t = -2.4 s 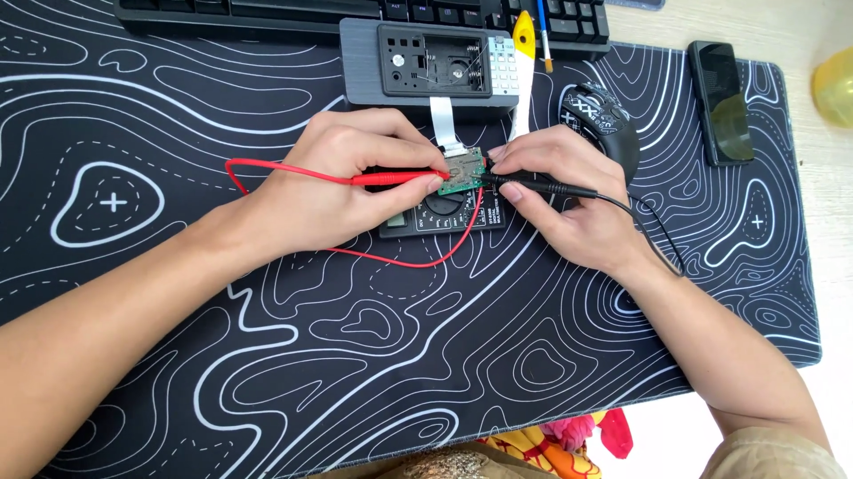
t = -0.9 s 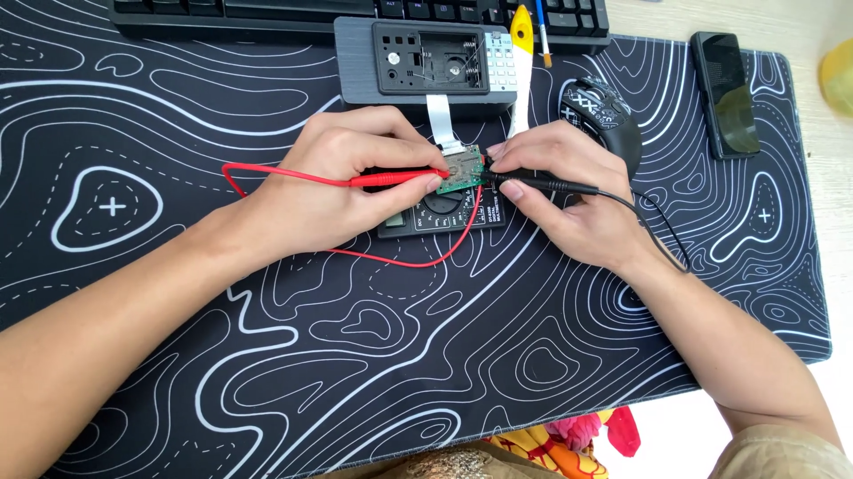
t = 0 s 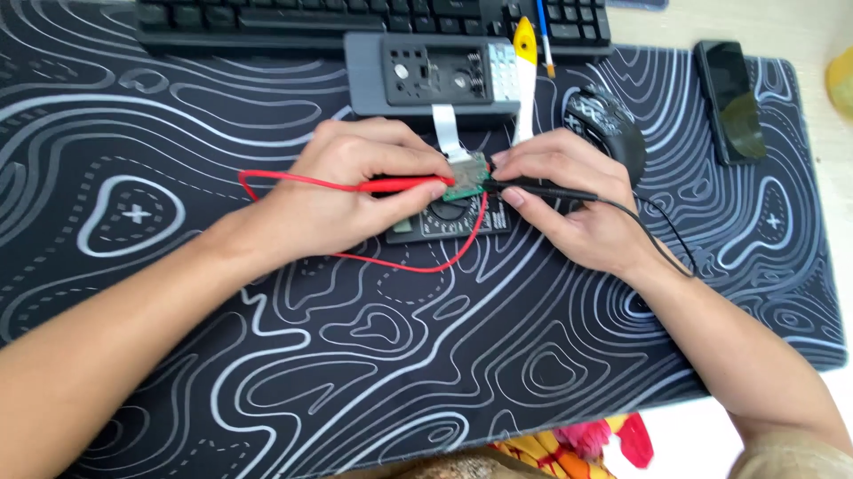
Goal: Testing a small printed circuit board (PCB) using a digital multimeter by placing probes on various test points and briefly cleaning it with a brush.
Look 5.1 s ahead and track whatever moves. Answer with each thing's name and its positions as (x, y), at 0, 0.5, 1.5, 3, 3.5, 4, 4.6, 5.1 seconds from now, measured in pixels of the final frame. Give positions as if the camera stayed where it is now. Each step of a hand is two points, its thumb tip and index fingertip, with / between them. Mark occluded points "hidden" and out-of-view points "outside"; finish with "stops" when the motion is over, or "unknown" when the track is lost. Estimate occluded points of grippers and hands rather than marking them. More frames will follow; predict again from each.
black multimeter probe: (541, 190) (542, 191) (540, 191) (541, 192) (542, 193) (544, 183) (545, 182) (567, 172)
small green circuit board: (467, 177) (468, 177) (468, 177) (467, 178) (469, 179) (472, 178) (475, 179) (489, 173)
left hand: (444, 186)/(458, 179) (437, 188)/(463, 173) (438, 188)/(461, 176) (438, 190)/(463, 176) (445, 191)/(460, 181) (446, 192)/(459, 183) (448, 195)/(462, 184) (461, 192)/(469, 180)

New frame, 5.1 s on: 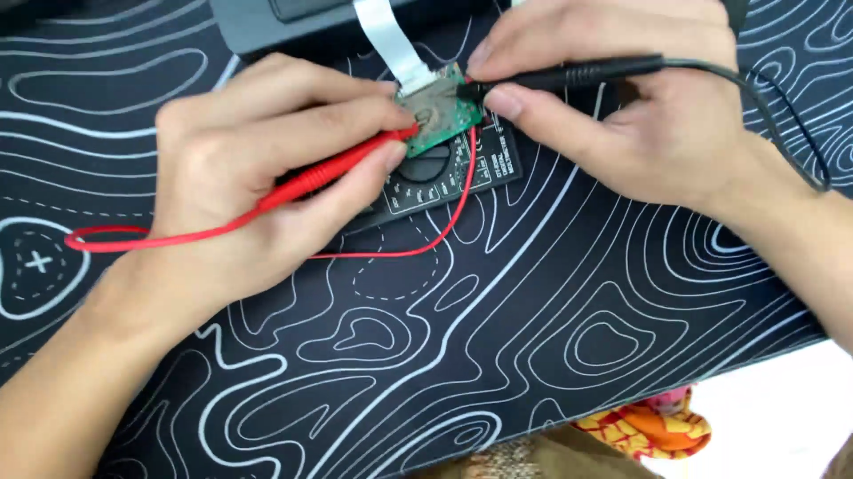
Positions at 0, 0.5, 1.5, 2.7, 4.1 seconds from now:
black multimeter probe: (565, 76) (530, 99) (528, 93) stops
small green circuit board: (439, 110) (418, 124) stops
left hand: (399, 153)/(408, 130) (383, 162)/(391, 137) (381, 161)/(395, 139) (379, 146)/(395, 131) (389, 165)/(400, 140)
right hand: (480, 112)/(473, 88) (463, 111)/(456, 89) (468, 107)/(453, 94) stops

